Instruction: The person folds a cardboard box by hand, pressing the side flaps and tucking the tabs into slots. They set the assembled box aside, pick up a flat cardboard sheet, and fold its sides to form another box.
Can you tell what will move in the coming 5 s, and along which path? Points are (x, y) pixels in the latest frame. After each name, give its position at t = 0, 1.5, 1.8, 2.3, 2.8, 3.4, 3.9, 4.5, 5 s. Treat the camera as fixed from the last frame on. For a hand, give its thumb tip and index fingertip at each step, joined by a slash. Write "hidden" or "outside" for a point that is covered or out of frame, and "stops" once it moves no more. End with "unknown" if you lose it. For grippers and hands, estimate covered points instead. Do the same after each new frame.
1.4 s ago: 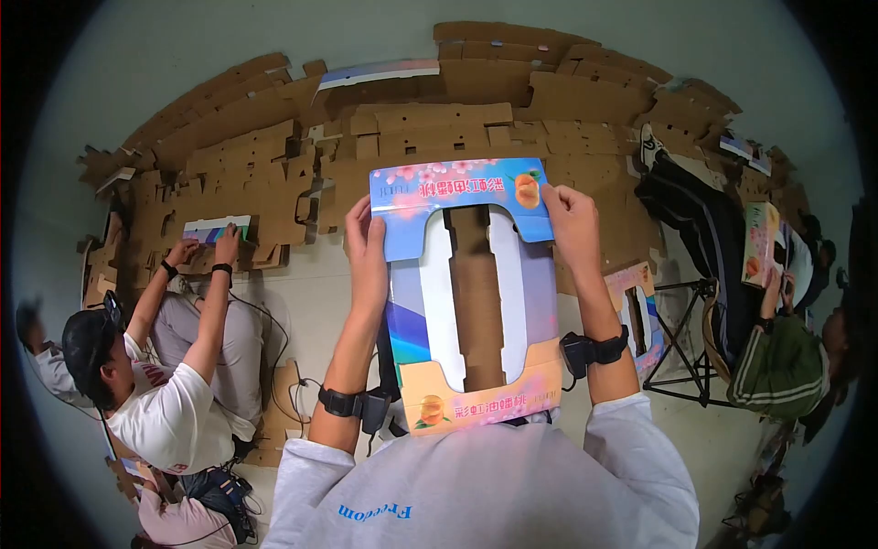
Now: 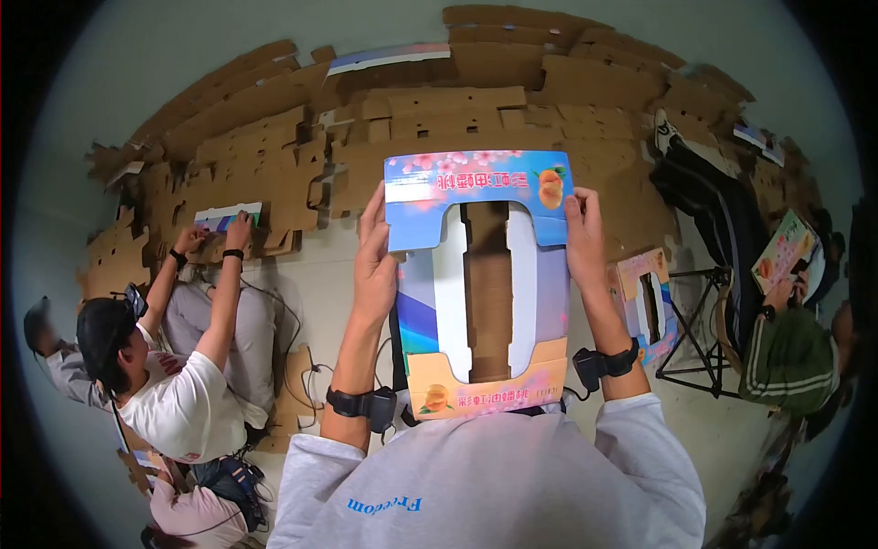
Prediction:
colorful peach-print cardboard box: (480, 284) (483, 281) (484, 280) (485, 279) (486, 280) (484, 279) (564, 269) (656, 274) (614, 228)
left hand: (395, 249)/(410, 217) (410, 253)/(404, 218) (409, 247)/(400, 220) (405, 240)/(403, 223) (407, 227)/(403, 240) (403, 208)/(399, 212) (428, 243)/(431, 238) (399, 261)/(400, 252) (385, 265)/(381, 258)
right hand: (568, 197)/(565, 193) (573, 203)/(567, 201) (572, 202)/(567, 202) (573, 203)/(567, 202) (573, 203)/(567, 203) (556, 214)/(555, 200) (647, 254)/(642, 241) (654, 332)/(641, 325) (553, 255)/(593, 227)

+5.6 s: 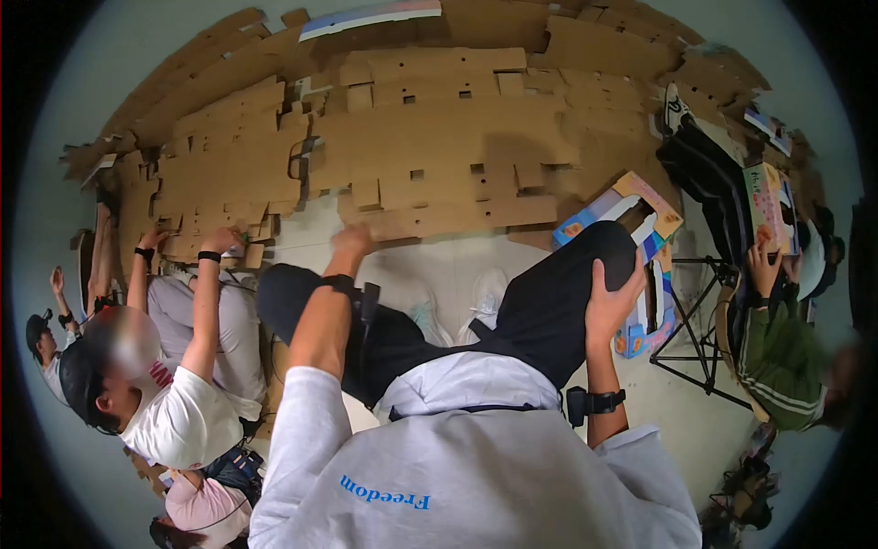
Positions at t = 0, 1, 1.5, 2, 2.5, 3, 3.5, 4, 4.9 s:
colorful peach-print cardboard box: (442, 135) (443, 125) (443, 157) (427, 309) (530, 249) (458, 352) (466, 340) (439, 353) (404, 380)
left hand: (381, 241)/(367, 226) (375, 224)/(376, 230) (360, 207)/(374, 215) (604, 376)/(569, 435) (488, 344)/(486, 331) (414, 309)/(414, 264) (443, 339)/(442, 309) (439, 324)/(435, 297) (376, 398)/(407, 370)
right hand: (599, 263)/(638, 251) (617, 279)/(656, 269) (549, 299)/(551, 295) (450, 314)/(489, 272) (592, 290)/(605, 281) (540, 361)/(543, 333) (542, 345)/(527, 312) (516, 342)/(502, 306) (531, 361)/(534, 316)

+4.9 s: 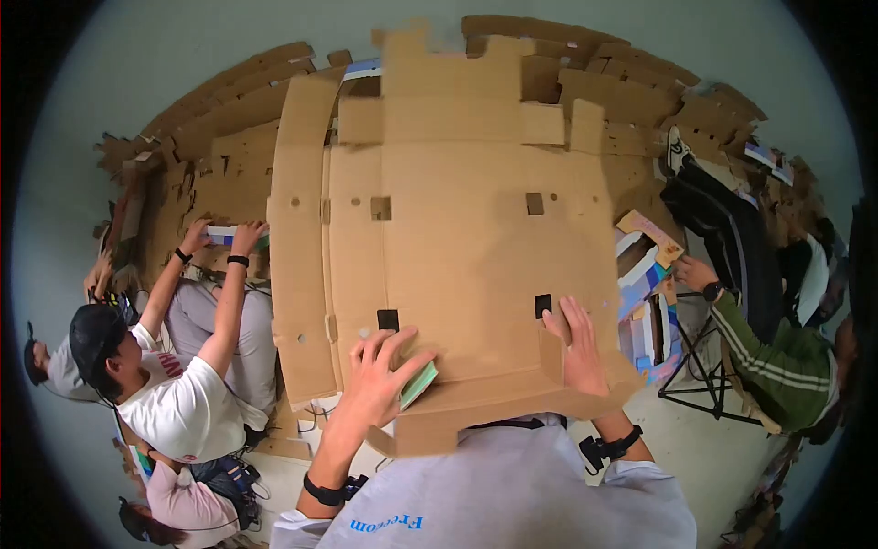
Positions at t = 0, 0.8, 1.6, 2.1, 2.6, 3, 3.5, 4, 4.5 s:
colorful peach-print cardboard box: (460, 254) (454, 254) (481, 240) (470, 239) (499, 246) (508, 242) (509, 253) stops
left hand: (399, 386)/(432, 355) (401, 376)/(426, 350) (428, 366)/(470, 346) (361, 350)/(341, 313) (456, 384)/(474, 356) (448, 376)/(475, 351) (453, 359)/(420, 328) (457, 350)/(434, 313) (451, 329)/(442, 312)
right hand: (544, 359)/(547, 313) (599, 350)/(623, 303) (559, 365)/(585, 355) (542, 333)/(585, 266) (547, 328)/(580, 265) (553, 328)/(578, 274) (571, 334)/(573, 303) (604, 325)/(606, 296) (591, 318)/(589, 302)

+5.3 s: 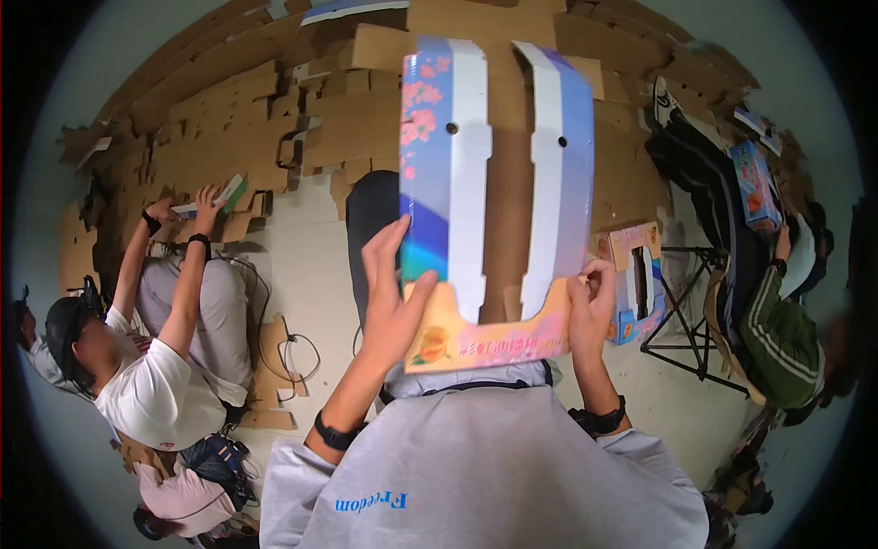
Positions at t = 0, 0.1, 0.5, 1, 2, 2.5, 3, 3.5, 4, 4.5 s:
colorful peach-print cardboard box: (499, 213) (481, 224) (469, 225) (469, 236) (488, 243) (478, 243) (487, 253) (479, 266) stops
left hand: (427, 276)/(404, 221) (411, 300)/(406, 247) (462, 299)/(462, 280) (462, 324)/(447, 315) (440, 115)/(426, 105) (366, 99)/(385, 105) (375, 80)/(386, 69) (386, 130)/(399, 112) (380, 140)/(405, 123) (381, 131)/(395, 121)
right hand: (569, 283)/(582, 270) (554, 296)/(567, 281) (488, 307)/(495, 302) (490, 313)/(508, 311) (537, 132)/(545, 111) (593, 99)/(587, 93) (586, 90)/(575, 74) (584, 126)/(582, 120) (572, 132)/(571, 134) (574, 138)/(573, 136)

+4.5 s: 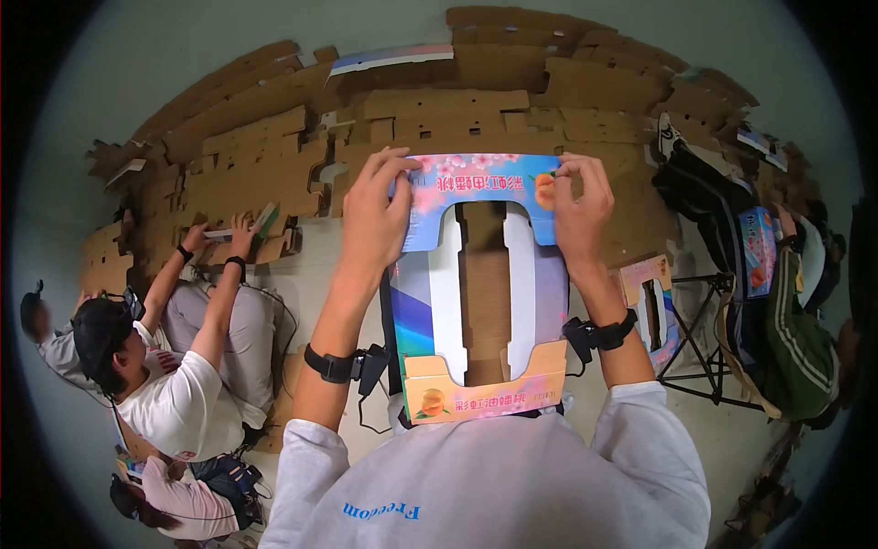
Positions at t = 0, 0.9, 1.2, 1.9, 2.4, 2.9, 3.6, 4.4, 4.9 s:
colorful peach-print cardboard box: (481, 288) (479, 291) (482, 294) (486, 291) (481, 293) (482, 294) (481, 292) (478, 288) (546, 274)
left hand: (404, 175)/(415, 167) (404, 181)/(397, 146) (397, 200)/(385, 178) (385, 221)/(399, 213) (393, 234)/(368, 211) (432, 271)/(431, 220) (453, 306)/(464, 255) (404, 307)/(405, 273) (417, 309)/(423, 279)
right hand: (565, 175)/(564, 173) (550, 177)/(547, 176) (562, 177)/(554, 202) (565, 178)/(557, 203) (551, 190)/(540, 189) (547, 225)/(566, 185) (512, 272)/(532, 217) (555, 253)/(555, 233) (611, 277)/(602, 266)

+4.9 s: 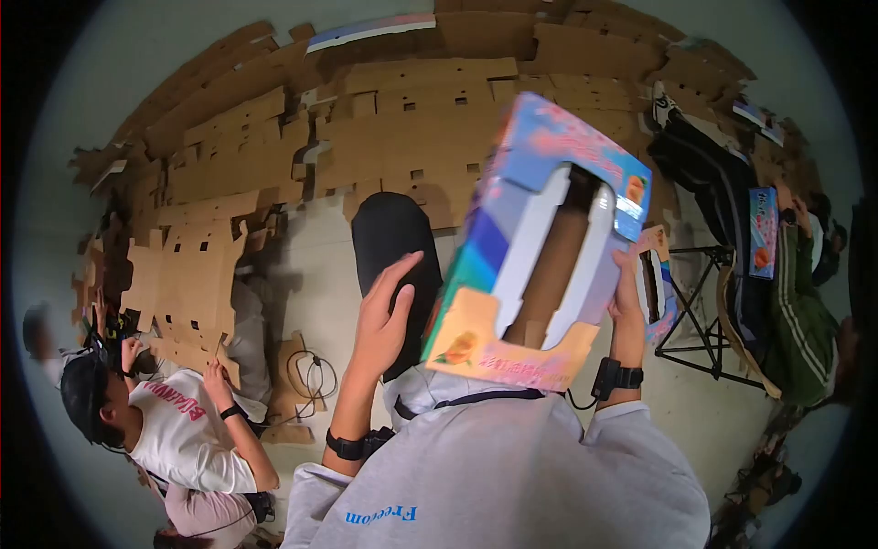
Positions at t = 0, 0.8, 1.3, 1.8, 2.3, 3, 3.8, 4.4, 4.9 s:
colorful peach-print cardboard box: (546, 247) (655, 285) (655, 250) stops
flat brown die-cut cardboard sheet: (434, 140) (434, 140) (434, 140) (434, 140) (434, 140) (438, 138) (475, 146) (503, 206) (344, 223)
left hand: (412, 291)/(418, 258) (358, 303)/(369, 296) (355, 299)/(364, 291) (361, 294)/(370, 287) (367, 291)/(377, 286) (372, 335)/(380, 331) (420, 316)/(429, 315) (425, 257)/(431, 245) (304, 346)/(302, 326)
right hand: (614, 249)/(604, 238) (630, 297)/(630, 286) (585, 202)/(595, 192) (527, 189)/(525, 183) (508, 220)/(511, 207) (515, 221)/(517, 195) (597, 201)/(609, 162) (528, 376)/(511, 314) (523, 257)/(521, 246)

